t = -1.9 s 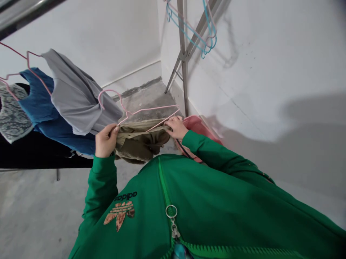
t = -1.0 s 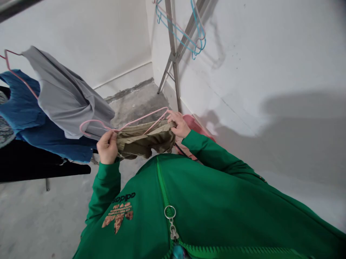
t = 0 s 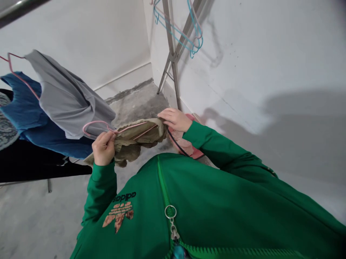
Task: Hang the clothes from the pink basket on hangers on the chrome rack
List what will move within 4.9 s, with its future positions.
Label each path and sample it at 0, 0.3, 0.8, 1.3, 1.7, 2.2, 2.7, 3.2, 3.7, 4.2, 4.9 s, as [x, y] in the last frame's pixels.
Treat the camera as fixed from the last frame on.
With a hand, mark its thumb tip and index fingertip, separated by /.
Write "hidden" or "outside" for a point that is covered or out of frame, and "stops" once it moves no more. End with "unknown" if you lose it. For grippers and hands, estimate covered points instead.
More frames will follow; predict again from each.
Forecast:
olive green shirt: [138, 138] [143, 136] [150, 139] [147, 137] [148, 133] [159, 129] [155, 130] [153, 133] [147, 132] [148, 136] [165, 129]
pink wire hanger: [120, 132] [124, 133] [131, 126] [127, 127] [128, 120] [142, 111] [147, 106] [136, 118] [126, 117] [126, 119] [130, 108]
left hand: [115, 134]/[118, 134] [122, 135]/[126, 135] [108, 144]/[110, 137] [101, 129]/[104, 127] [105, 134]/[107, 130] [113, 139]/[113, 134] [91, 138]/[94, 138] [122, 136]/[125, 125] [114, 127]/[117, 121] [112, 132]/[118, 124] [108, 140]/[111, 138]
right hand: [163, 122]/[158, 118] [158, 123]/[154, 125] [164, 117]/[161, 120] [160, 119]/[158, 122] [161, 116]/[160, 120] [173, 108]/[171, 113] [177, 107]/[175, 111] [171, 112]/[169, 117] [167, 111]/[165, 115] [170, 112]/[166, 114] [179, 103]/[179, 107]

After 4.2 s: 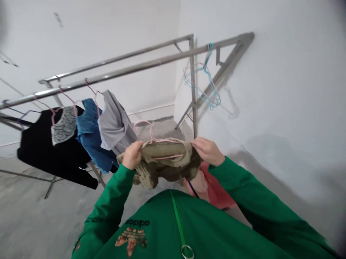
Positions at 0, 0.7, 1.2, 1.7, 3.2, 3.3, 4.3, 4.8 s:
olive green shirt: [164, 163] [179, 163] [154, 150] [136, 129] [135, 115] stops
pink wire hanger: [153, 142] [160, 134] [135, 96] [127, 86] hidden hidden hidden [122, 91]
cream lace top: hidden hidden hidden hidden hidden [198, 175] [213, 162] [215, 169]
left hand: [139, 149]/[145, 144] [129, 155]/[132, 155] [137, 187]/[139, 190] [127, 199]/[131, 202] [174, 223]/[173, 226] [173, 223]/[172, 227] [183, 197]/[184, 199] [196, 152]/[196, 147]
right hand: [192, 145]/[187, 146] [203, 139]/[202, 142] [158, 113]/[161, 113] [140, 106]/[140, 109] unknown

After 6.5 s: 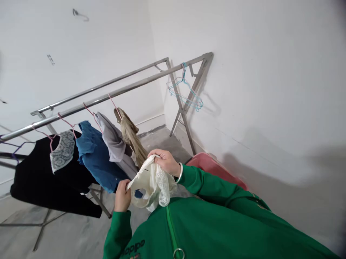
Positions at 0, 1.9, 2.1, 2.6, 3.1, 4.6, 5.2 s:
cream lace top: [153, 184] [161, 167] [158, 166] [166, 171] [161, 173] [159, 175] [154, 184]
pale pink wire hanger: [185, 91] [196, 152] [189, 158] [184, 159] [190, 160] [162, 157] [147, 165]
left hand: [128, 185]/[129, 183] [150, 156]/[150, 159] [147, 153]/[148, 154] [153, 158]/[154, 159] [144, 161]/[146, 159] [153, 162]/[154, 159] [140, 172]/[142, 168]
right hand: [153, 158]/[149, 159] [206, 157]/[201, 158] [203, 160]/[199, 162] [192, 159]/[193, 166] [200, 159]/[201, 167] [178, 178]/[169, 174] [176, 170]/[171, 169]

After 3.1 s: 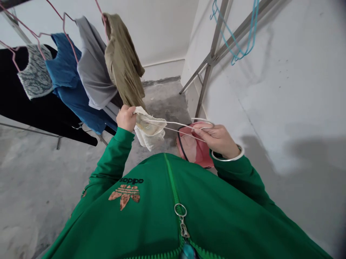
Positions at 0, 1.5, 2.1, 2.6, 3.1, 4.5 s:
cream lace top: [149, 129] [140, 131] [134, 138] [140, 135] [146, 129] [172, 136]
pale pink wire hanger: [181, 128] [159, 114] [140, 118] [141, 113] [147, 117] [162, 116]
left hand: [133, 113]/[136, 112] [141, 118]/[144, 115] [124, 124]/[128, 121] [125, 121]/[127, 118] [130, 122]/[135, 118] [133, 119]/[133, 119]
right hand: [194, 130]/[190, 137] [164, 138]/[157, 132] [166, 130]/[162, 128] [177, 130]/[172, 125] [174, 121]/[171, 121] [197, 140]/[192, 140]

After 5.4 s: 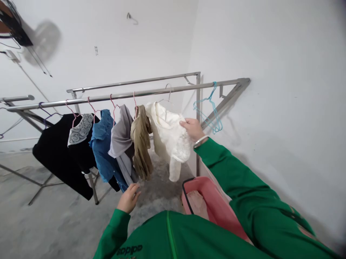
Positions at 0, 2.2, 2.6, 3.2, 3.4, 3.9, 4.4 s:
cream lace top: [170, 137] [163, 128] stops
white knit garment: hidden [198, 198] [194, 193] [180, 176] [172, 180] [175, 182] [181, 182]
left hand: [139, 191]/[141, 188] [157, 254]/outside [173, 227]/[173, 231] [167, 171]/[168, 175] [158, 169]/[164, 168] [149, 173]/[152, 171] [142, 177]/[136, 171]
right hand: [179, 123]/[183, 128] [194, 202]/[194, 201] unknown

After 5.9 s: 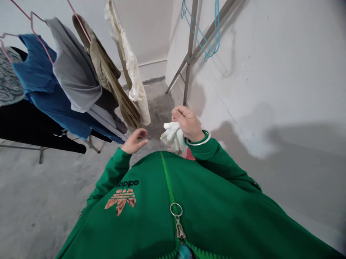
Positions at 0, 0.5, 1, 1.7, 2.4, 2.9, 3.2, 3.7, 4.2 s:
white knit garment: [173, 137] [167, 136] [161, 129] [166, 126] [175, 124] [176, 119] [166, 118] [148, 113] [152, 117]
left hand: [148, 141]/[146, 133] [168, 136]/[168, 115] [159, 117]/[155, 114] [133, 126]/[133, 126] [162, 163]/[171, 164] [169, 110]/[170, 85] [174, 105]/[175, 90] [145, 82]/[142, 81] [123, 101]/[115, 97]
right hand: [173, 109]/[174, 118] [167, 103]/[170, 113] [159, 117]/[162, 116] [185, 99]/[185, 100] [208, 80]/[194, 79] [187, 87]/[175, 97] [170, 87]/[164, 94] [157, 135]/[154, 122] [181, 111]/[183, 112]

